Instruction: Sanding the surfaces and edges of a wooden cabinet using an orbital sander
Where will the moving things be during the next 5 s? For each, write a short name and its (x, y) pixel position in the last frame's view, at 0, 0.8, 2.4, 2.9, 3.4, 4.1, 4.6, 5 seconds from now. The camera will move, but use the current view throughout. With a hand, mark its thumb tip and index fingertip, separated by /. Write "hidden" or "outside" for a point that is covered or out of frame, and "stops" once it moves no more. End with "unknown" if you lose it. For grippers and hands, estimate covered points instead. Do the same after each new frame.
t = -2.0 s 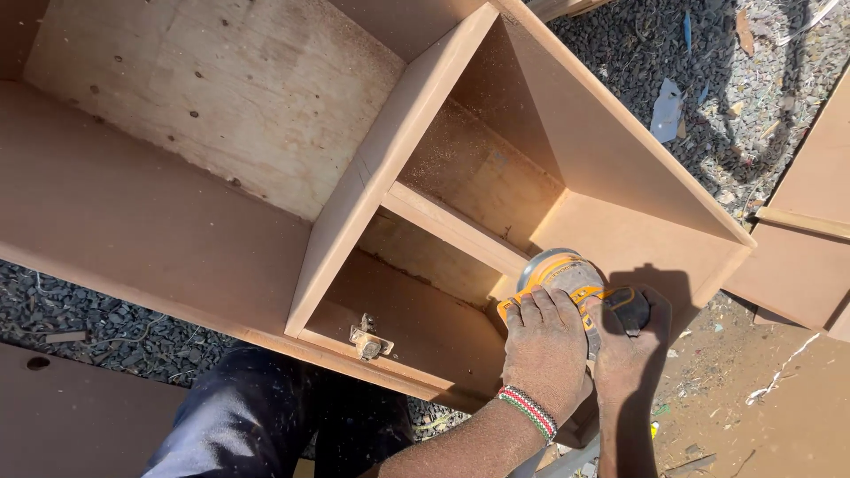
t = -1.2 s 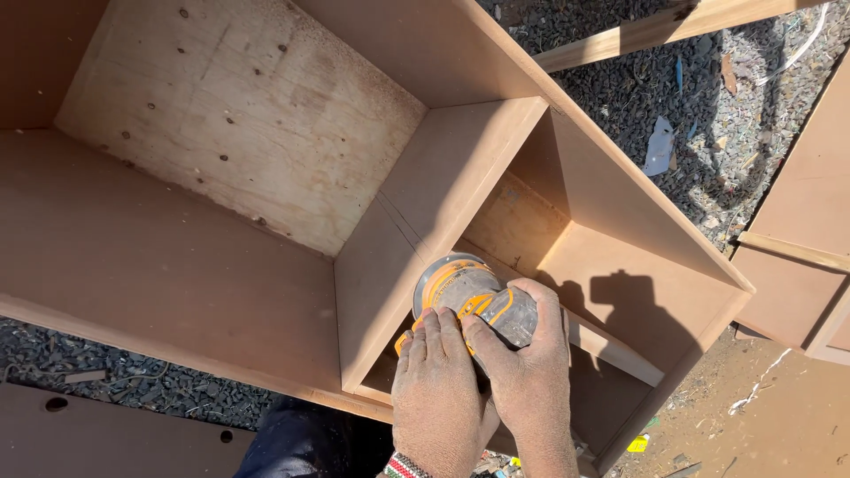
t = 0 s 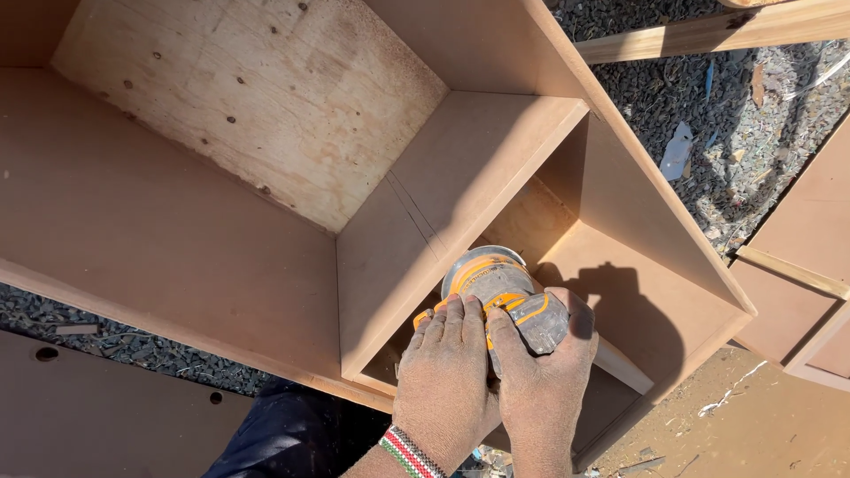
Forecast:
orange and grey orbital sander: (503, 300) (502, 294) outside outside hidden outside outside outside
left hand: (503, 364)/(472, 296) (506, 359)/(469, 298) outside outside unknown

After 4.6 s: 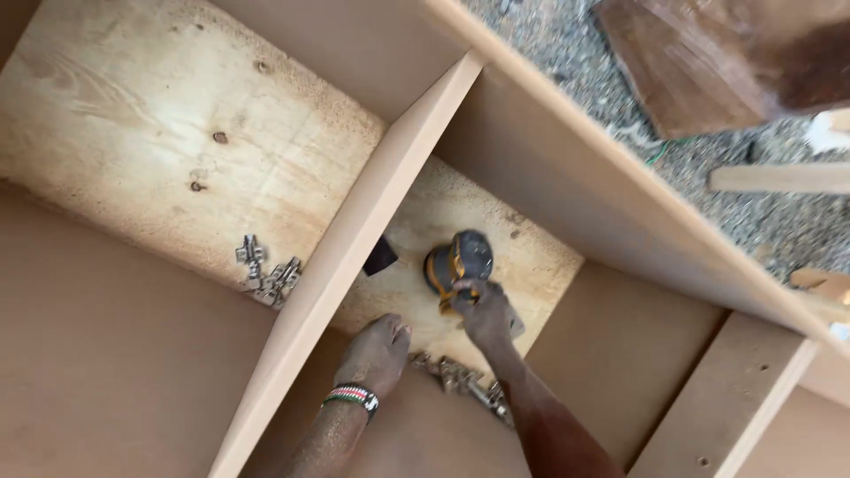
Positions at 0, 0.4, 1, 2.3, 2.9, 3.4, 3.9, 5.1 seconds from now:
dark sandpaper pad: (379, 255) (379, 255) (404, 294) outside outside outside hidden hidden
left hand: (406, 330)/(398, 343) (412, 339)/(397, 297) (401, 332)/(386, 304) outside outside outside outside outside
right hand: (455, 299)/(452, 289) (406, 276)/(396, 277) (401, 324)/(421, 299) outside outside outside outside outside

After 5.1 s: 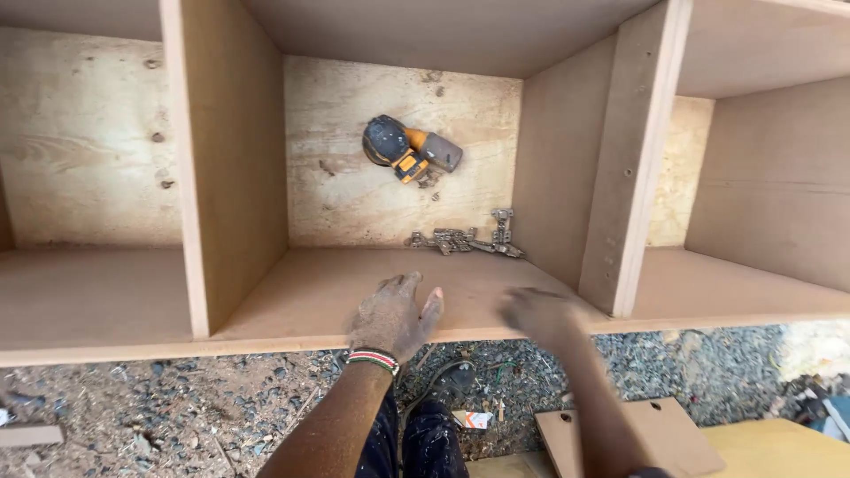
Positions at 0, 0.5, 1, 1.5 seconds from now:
left hand: (437, 293)/(417, 280) (436, 292)/(419, 282) (439, 292)/(422, 300) (446, 284)/(422, 307)
right hand: (519, 310)/(513, 305) (518, 308)/(520, 304) (437, 294)/(439, 291) (447, 276)/(447, 291)

